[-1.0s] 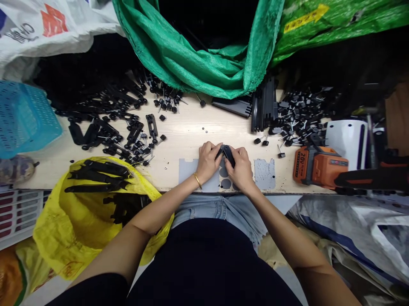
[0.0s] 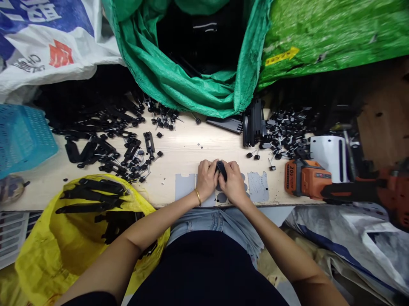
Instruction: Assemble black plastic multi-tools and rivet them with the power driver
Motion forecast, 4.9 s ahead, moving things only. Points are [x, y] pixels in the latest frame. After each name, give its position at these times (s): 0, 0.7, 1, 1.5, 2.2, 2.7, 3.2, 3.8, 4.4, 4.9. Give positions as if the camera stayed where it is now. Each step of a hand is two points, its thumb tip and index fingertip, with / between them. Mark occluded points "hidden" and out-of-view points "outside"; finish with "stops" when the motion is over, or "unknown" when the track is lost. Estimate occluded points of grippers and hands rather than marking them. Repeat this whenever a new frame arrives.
black plastic arm housing: [221, 169] [217, 178] [218, 181] [217, 168] [219, 184] [221, 191] [223, 196] [226, 202] [233, 200] [226, 182]
black forked plastic arm: hidden hidden [266, 154] [244, 156] [251, 169] [249, 171] [246, 167] [252, 175] [263, 175] [257, 180]
short black ball-end link: hidden hidden hidden [206, 194] [215, 212] [223, 227] [228, 233] [227, 239] [226, 233] [205, 204]
left hand: [217, 168]/[220, 159] [206, 168]/[207, 155] [211, 179]/[220, 166] [216, 172]/[214, 167] [225, 188]/[226, 184] [223, 195]/[226, 188] [220, 200]/[221, 189] [221, 206]/[223, 196] [225, 203]/[229, 192] [220, 184]/[227, 178]
right hand: [222, 174]/[218, 160] [278, 103]/[293, 108] [264, 161]/[266, 158] [243, 170]/[246, 166] [246, 163]/[240, 176] [244, 167]/[239, 180] [239, 168]/[234, 182] [248, 175]/[238, 189] [259, 177]/[247, 187] [254, 192]/[250, 197]

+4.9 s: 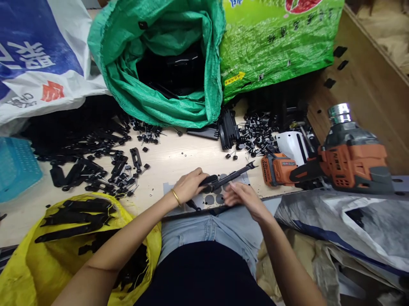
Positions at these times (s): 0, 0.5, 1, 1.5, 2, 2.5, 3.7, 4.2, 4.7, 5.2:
black plastic arm housing: [208, 181] [196, 178] [196, 178] [194, 177] [195, 176] [195, 176] [184, 175] [185, 177] [186, 176] [201, 177]
black forked plastic arm: [235, 174] [228, 179] [228, 179] [232, 176] [231, 176] [232, 177] [227, 186] stops
short black ball-end link: [192, 205] [186, 191] [186, 191] [184, 190] [184, 190] [184, 190] hidden hidden [181, 182] [182, 192]
left hand: [204, 185]/[210, 178] [190, 164]/[200, 155] [176, 143]/[179, 140] [171, 170]/[171, 167] [180, 178]/[178, 174] [182, 177]/[177, 176] [185, 187]/[175, 172] [188, 185]/[172, 175] [186, 189]/[175, 172] [194, 177]/[194, 175]
right hand: [230, 183]/[230, 190] [234, 154]/[229, 152] [221, 171]/[218, 170] [213, 176]/[207, 170] [216, 186]/[212, 173] [215, 181]/[212, 170] [191, 179]/[175, 168] [191, 179]/[173, 172] [192, 179]/[173, 171] [216, 205]/[215, 204]

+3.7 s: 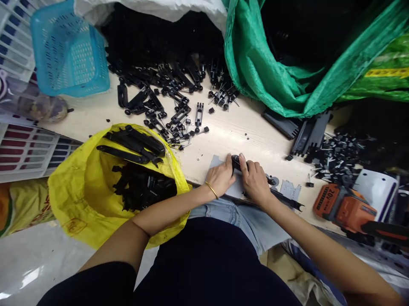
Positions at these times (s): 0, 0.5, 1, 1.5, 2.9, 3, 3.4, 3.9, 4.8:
black plastic arm housing: [239, 163] [240, 165] [240, 164] [257, 174] [270, 205] [270, 205] [277, 203] [301, 188] [268, 251]
black forked plastic arm: [281, 198] [281, 196] [282, 197] [281, 195] [313, 182] [314, 181] [328, 180] [345, 189] [286, 264]
short black ball-end link: hidden hidden [231, 167] [229, 178] [267, 234] [265, 235] [270, 232] hidden hidden
left hand: [234, 175]/[230, 154] [237, 174]/[225, 156] [234, 177]/[229, 154] [250, 171]/[250, 169] [289, 186]/[276, 203] [289, 187]/[275, 204] [298, 188]/[280, 201] [273, 211]/[303, 180] [269, 276]/[281, 232]
right hand: [246, 171]/[238, 153] [245, 170]/[236, 156] [245, 170]/[234, 154] [262, 209]/[258, 207] [315, 182]/[291, 182] [315, 183]/[291, 183] [324, 183]/[299, 185] [356, 186]/[324, 183] [292, 283]/[294, 279]

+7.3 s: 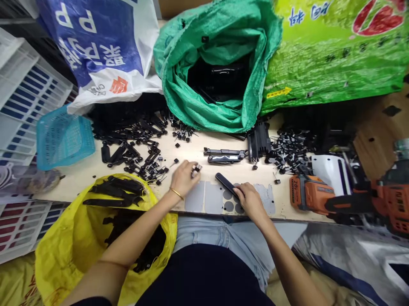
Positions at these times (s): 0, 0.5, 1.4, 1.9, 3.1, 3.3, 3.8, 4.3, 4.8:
black plastic arm housing: [226, 184] [225, 186] [225, 186] [224, 185] [222, 187] [222, 187] [223, 187] [223, 188] [226, 197]
short black ball-end link: [195, 172] [213, 183] [216, 180] [217, 180] [212, 182] [214, 187] [216, 186] [215, 188] [212, 193]
left hand: [196, 170]/[196, 162] [216, 182]/[216, 179] [219, 183]/[219, 177] [218, 182]/[219, 175] [216, 183]/[221, 174] [216, 184]/[220, 175] [217, 185]/[219, 174] [216, 187]/[219, 175] [210, 192]/[221, 181]
right hand: [235, 189]/[233, 189] [225, 190]/[224, 179] [223, 190]/[222, 176] [223, 190]/[221, 176] [221, 190]/[219, 177] [220, 190]/[218, 178] [220, 189]/[218, 177] [220, 192]/[217, 179] [290, 127]/[294, 126]

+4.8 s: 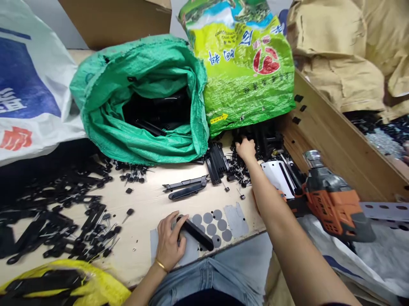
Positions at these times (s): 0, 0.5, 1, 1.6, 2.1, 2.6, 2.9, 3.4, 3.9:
black plastic arm housing: [197, 234] [197, 232] [191, 218] [192, 215] [200, 234] [203, 232] [207, 237] [215, 252] [216, 251]
black forked plastic arm: hidden [251, 154] [227, 205] [211, 224] [218, 216] [222, 209] [224, 214] [227, 216] [234, 220]
short black ball-end link: [182, 233] [180, 240] [179, 247] [200, 244] [210, 278] [219, 276] [217, 283] [226, 302] [225, 302]
left hand: [179, 233]/[188, 216] [185, 236]/[192, 221] [185, 223]/[188, 218] [193, 223]/[194, 212] [207, 242]/[206, 238] [210, 238]/[206, 231] [211, 243]/[210, 236] [215, 262]/[216, 250] [214, 266]/[213, 248]
right hand: [237, 142]/[240, 140] [255, 148]/[253, 146] [227, 206]/[220, 198] [203, 217]/[208, 212] [209, 214]/[205, 226] [212, 213]/[207, 222] [214, 217]/[209, 229] [218, 228]/[218, 244] [222, 231]/[224, 246]

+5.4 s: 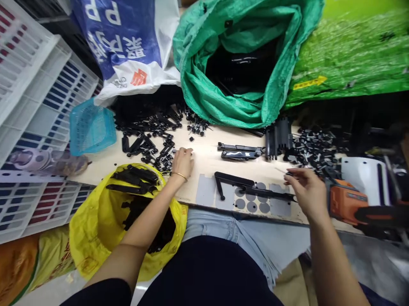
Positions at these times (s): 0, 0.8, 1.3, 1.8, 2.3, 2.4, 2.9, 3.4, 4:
black plastic arm housing: [235, 180] [233, 180] [236, 181] [233, 179] [228, 180] [227, 177] [227, 177] [239, 184] [243, 181]
left hand: [191, 160]/[194, 154] [214, 170]/[215, 165] [219, 175]/[220, 173] [221, 185]/[214, 163] [223, 193]/[209, 170] [223, 193]/[211, 170] [220, 191]/[212, 169] [220, 197]/[232, 173] [235, 196]/[241, 171]
right hand: [283, 175]/[286, 172] [251, 183]/[250, 183] [251, 196]/[252, 181] [256, 194]/[250, 179] [230, 185]/[216, 173] [230, 183]/[215, 172] [230, 183]/[215, 170] [256, 198]/[259, 180] [253, 193]/[252, 178]

